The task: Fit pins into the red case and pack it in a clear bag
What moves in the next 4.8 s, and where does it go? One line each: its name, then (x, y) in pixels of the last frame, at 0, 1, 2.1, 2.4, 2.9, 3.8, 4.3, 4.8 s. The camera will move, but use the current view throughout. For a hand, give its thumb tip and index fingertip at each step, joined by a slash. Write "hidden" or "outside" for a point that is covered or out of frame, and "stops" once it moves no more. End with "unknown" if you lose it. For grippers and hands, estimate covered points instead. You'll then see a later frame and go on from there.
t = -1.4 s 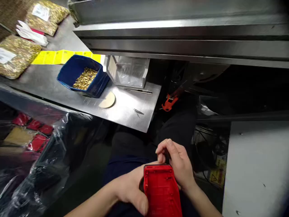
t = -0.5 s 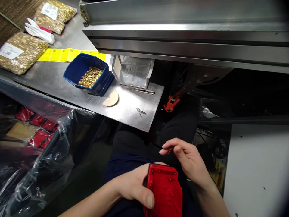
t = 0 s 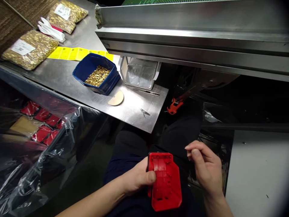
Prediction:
red plastic case with black trim: (164, 181) (149, 181) (146, 178) (147, 178) (152, 175) (148, 168) (136, 157) (140, 153)
small metal clippers: (145, 112) (146, 113) (147, 162) (147, 162) (148, 158) (158, 130) (144, 113) (144, 113)
left hand: (155, 176)/(174, 169) (137, 180)/(160, 164) (146, 183)/(154, 160) (150, 183)/(156, 159) (157, 176)/(161, 171) (142, 159)/(154, 156) (124, 142)/(145, 147) (129, 140)/(148, 144)
right hand: (193, 151)/(187, 151) (148, 118)/(150, 115) (152, 171)/(148, 161) (152, 171)/(148, 160) (155, 163)/(150, 156) (158, 134)/(158, 130) (148, 118)/(151, 112) (141, 172)/(140, 166)

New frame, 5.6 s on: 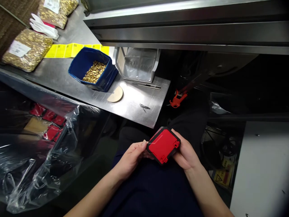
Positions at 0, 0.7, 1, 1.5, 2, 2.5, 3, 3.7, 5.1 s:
red plastic case with black trim: (163, 145) (131, 165) (124, 157) (125, 153) (130, 155) (128, 156) (128, 155) (128, 151) (129, 152)
beige half-round pad: (116, 95) (116, 95) (114, 99) (140, 152) (139, 161) (135, 158) (138, 161) (137, 154) (141, 152)
left hand: (147, 141)/(158, 153) (120, 147)/(140, 145) (115, 143)/(127, 140) (117, 139)/(129, 138) (123, 139)/(135, 138) (124, 138)/(135, 139) stops
right hand: (172, 130)/(168, 133) (140, 113)/(139, 115) (118, 104)/(112, 96) (138, 158)/(141, 158) (138, 164)/(141, 161) (137, 162)/(141, 159) (139, 161)/(141, 159) (139, 159)/(141, 156) (136, 156)/(140, 154)

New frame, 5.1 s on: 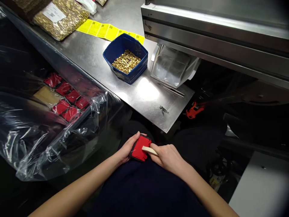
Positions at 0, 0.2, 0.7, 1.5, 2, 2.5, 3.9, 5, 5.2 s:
red plastic case with black trim: (140, 148) (141, 147) (141, 149) (141, 147) (142, 148) (135, 144) (122, 138) (123, 135) (133, 132)
beige half-round pad: (150, 151) (147, 152) (154, 150) (148, 152) (154, 148) (143, 109) (144, 94) stops
orange air blow gun: (195, 111) (195, 111) (195, 111) (195, 111) (195, 111) (195, 111) (139, 146) (170, 151) (189, 128)
left hand: (139, 132)/(146, 136) (140, 131)/(146, 136) (141, 132)/(147, 138) (142, 131)/(148, 138) (142, 132)/(148, 138) (135, 129)/(144, 134) (125, 131)/(125, 124) (121, 125)/(126, 120) (131, 121)/(139, 120)
right hand: (149, 155)/(151, 153) (149, 155)/(152, 154) (151, 153)/(153, 152) (149, 156)/(152, 154) (152, 152)/(155, 152) (140, 112)/(147, 111) (138, 154)/(148, 146) (176, 157)/(180, 152) (197, 127)/(191, 121)

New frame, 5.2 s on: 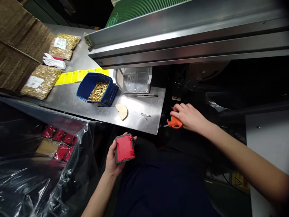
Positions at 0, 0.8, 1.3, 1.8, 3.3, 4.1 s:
red plastic case with black trim: (125, 148) (137, 123) stops
orange air blow gun: (174, 122) (171, 103) (173, 102) stops
small clear plastic bag: hidden hidden hidden hidden (139, 80) (144, 78)
left hand: (116, 140)/(127, 135) (131, 118)/(130, 116) (137, 82)/(136, 85) unknown
right hand: (179, 119)/(172, 115) (180, 105)/(176, 98) (198, 111)/(196, 110) (199, 107)/(194, 107) (187, 108)/(185, 107) (177, 108)/(174, 106)

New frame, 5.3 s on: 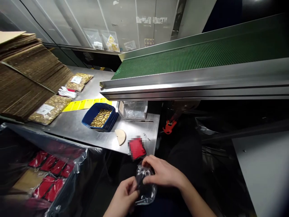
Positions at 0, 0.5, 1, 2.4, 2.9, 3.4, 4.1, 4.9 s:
red plastic case with black trim: (137, 148) (137, 150) (138, 182) (146, 158) (146, 178) (138, 198) (144, 185) (146, 184)
small clear plastic bag: (145, 185) (123, 178) (132, 172) (145, 159) (152, 178) (139, 193) (145, 186) (148, 182)
left hand: (141, 189)/(132, 192) (124, 183)/(118, 196) (127, 175)/(127, 186) (148, 177)/(151, 176) (153, 200)/(152, 159) (126, 188)/(147, 174) (148, 199)/(150, 170) (152, 188)/(151, 171)
right hand: (145, 174)/(147, 167) (139, 155)/(137, 158) (147, 194)/(145, 191) (151, 161)/(147, 165) (152, 166)/(150, 179) (158, 188)/(155, 195) (152, 172)/(152, 167) (150, 172)/(154, 172)

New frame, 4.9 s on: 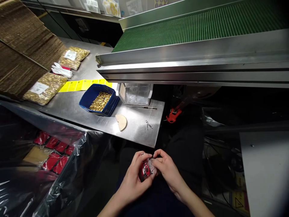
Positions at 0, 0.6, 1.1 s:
left hand: (152, 174)/(151, 159) (153, 174)/(150, 166) (151, 175)/(152, 156)
right hand: (151, 160)/(154, 159) (152, 163)/(152, 167) (148, 169)/(149, 180)

